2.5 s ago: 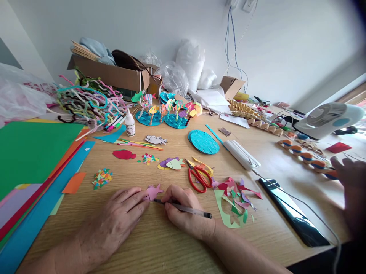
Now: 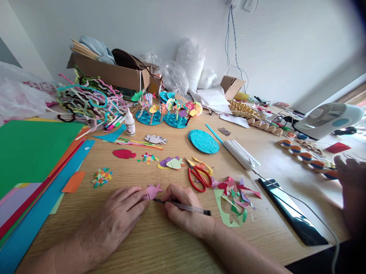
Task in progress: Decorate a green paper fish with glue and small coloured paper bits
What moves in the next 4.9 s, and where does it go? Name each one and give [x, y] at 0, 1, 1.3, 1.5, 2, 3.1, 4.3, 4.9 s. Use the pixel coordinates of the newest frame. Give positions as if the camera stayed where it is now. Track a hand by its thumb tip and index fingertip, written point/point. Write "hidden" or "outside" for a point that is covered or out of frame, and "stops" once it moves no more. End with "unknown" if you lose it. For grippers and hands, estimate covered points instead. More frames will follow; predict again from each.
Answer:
clear pen with black end: [182, 206] [184, 203] [185, 203] [187, 201] [177, 193] [170, 193] [178, 195] [190, 216]
small pink-purple paper fish: [153, 192] [153, 192] [153, 192] [153, 192] [152, 193] [153, 194] [165, 191] [179, 163]
left hand: [133, 207]/[154, 200] [132, 208]/[153, 201] [133, 208]/[153, 201] [132, 208]/[153, 200] [131, 203]/[150, 192] unknown
right hand: [170, 206]/[166, 206] [172, 202]/[167, 203] [173, 202]/[167, 202] [173, 199]/[168, 199] [162, 191]/[161, 180] [164, 190]/[157, 185] [170, 183]/[166, 178] [178, 198]/[173, 201]

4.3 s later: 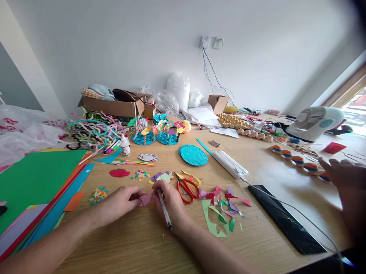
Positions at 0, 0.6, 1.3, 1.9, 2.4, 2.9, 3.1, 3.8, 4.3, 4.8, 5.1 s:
clear pen with black end: [164, 206] [166, 221] [168, 212] [168, 211] [167, 210] [167, 209] [174, 205] [169, 202] [172, 197] [176, 191] [173, 197]
small pink-purple paper fish: [145, 199] [165, 177] stops
red paper fish: [120, 173] [120, 173] [120, 173] [121, 172] [121, 172] [118, 170] [122, 173] [147, 203] [145, 200] [145, 192] [144, 198]
left hand: [142, 199]/[139, 204] [163, 176]/[163, 171] [116, 170]/[115, 167] [121, 172]/[121, 168] [121, 172]/[121, 167] [120, 172]/[120, 168] [115, 174]/[118, 176] [114, 200]/[133, 201] [134, 203]/[140, 193] [133, 195]/[135, 201] [126, 198]/[138, 200]
right hand: [157, 196]/[152, 191] [158, 206]/[150, 207] [158, 198]/[153, 202] [159, 197]/[154, 200] [157, 198]/[153, 201] [157, 197]/[154, 201] [158, 192]/[153, 195] [159, 197]/[154, 191] [155, 194]/[155, 187] [158, 184]/[159, 184] [153, 196]/[156, 186]

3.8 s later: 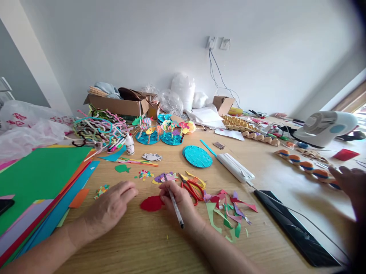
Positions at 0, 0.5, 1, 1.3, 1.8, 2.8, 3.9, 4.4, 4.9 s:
clear pen with black end: [174, 203] [177, 199] [182, 193] [179, 199] [179, 199] [176, 203] [177, 199] [168, 206] [174, 200]
red paper fish: [152, 203] [149, 200] [151, 192] [151, 199] [150, 198] [151, 206] [150, 202] [151, 207] [152, 207]
left hand: [119, 199]/[138, 200] [138, 202]/[145, 193] [139, 195]/[140, 201] [132, 197]/[144, 201] [144, 198]/[143, 197] [151, 190]/[154, 190] [144, 201]/[145, 196] [132, 211]/[143, 222] [131, 212]/[145, 219]
right hand: [164, 198]/[159, 191] [161, 194]/[160, 188] [164, 185]/[164, 184] [158, 197]/[162, 187] [159, 198]/[163, 185] [154, 205]/[160, 197] [160, 199]/[163, 191] [160, 204]/[157, 197] [166, 196]/[162, 191]

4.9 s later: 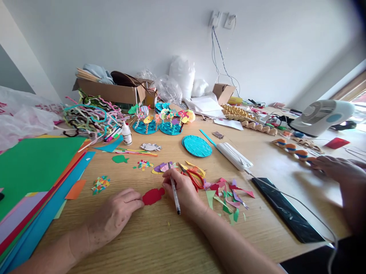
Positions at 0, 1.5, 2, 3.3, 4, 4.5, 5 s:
clear pen with black end: [174, 189] [180, 197] [181, 196] [159, 221] [177, 201] [172, 216] [162, 226]
red paper fish: [153, 196] [138, 201] [137, 203] [130, 216] [142, 204] [141, 205] [142, 201]
left hand: [131, 202]/[146, 207] [132, 201]/[140, 199] [135, 198]/[131, 202] [103, 248]/[129, 226] [135, 229]/[149, 208] [113, 213]/[135, 205] [122, 217]/[137, 205]
right hand: [167, 186]/[162, 181] [166, 185]/[163, 188] [164, 185]/[163, 189] [143, 217]/[141, 210] [160, 190]/[157, 192] [156, 205]/[153, 207] [153, 212]/[154, 217]

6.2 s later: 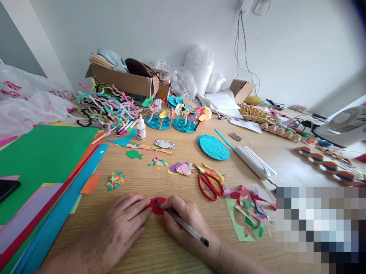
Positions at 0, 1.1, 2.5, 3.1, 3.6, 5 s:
left hand: [139, 217]/[159, 208] [138, 215]/[154, 210] stops

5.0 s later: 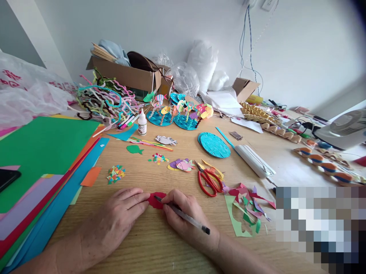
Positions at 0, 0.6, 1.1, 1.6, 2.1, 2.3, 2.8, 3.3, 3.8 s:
clear pen with black end: [182, 215] [182, 214] [184, 219] [190, 213] [188, 213] [186, 213] [184, 214] stops
left hand: [134, 205]/[150, 205] [134, 205]/[151, 204] [132, 205]/[150, 204] [135, 208]/[152, 205] [143, 213]/[159, 206] stops
right hand: [166, 207]/[163, 208] [167, 207]/[163, 208] [169, 214]/[165, 215] [173, 199]/[168, 203] [174, 206]/[164, 206] [173, 210]/[167, 210] [171, 211]/[166, 213] stops

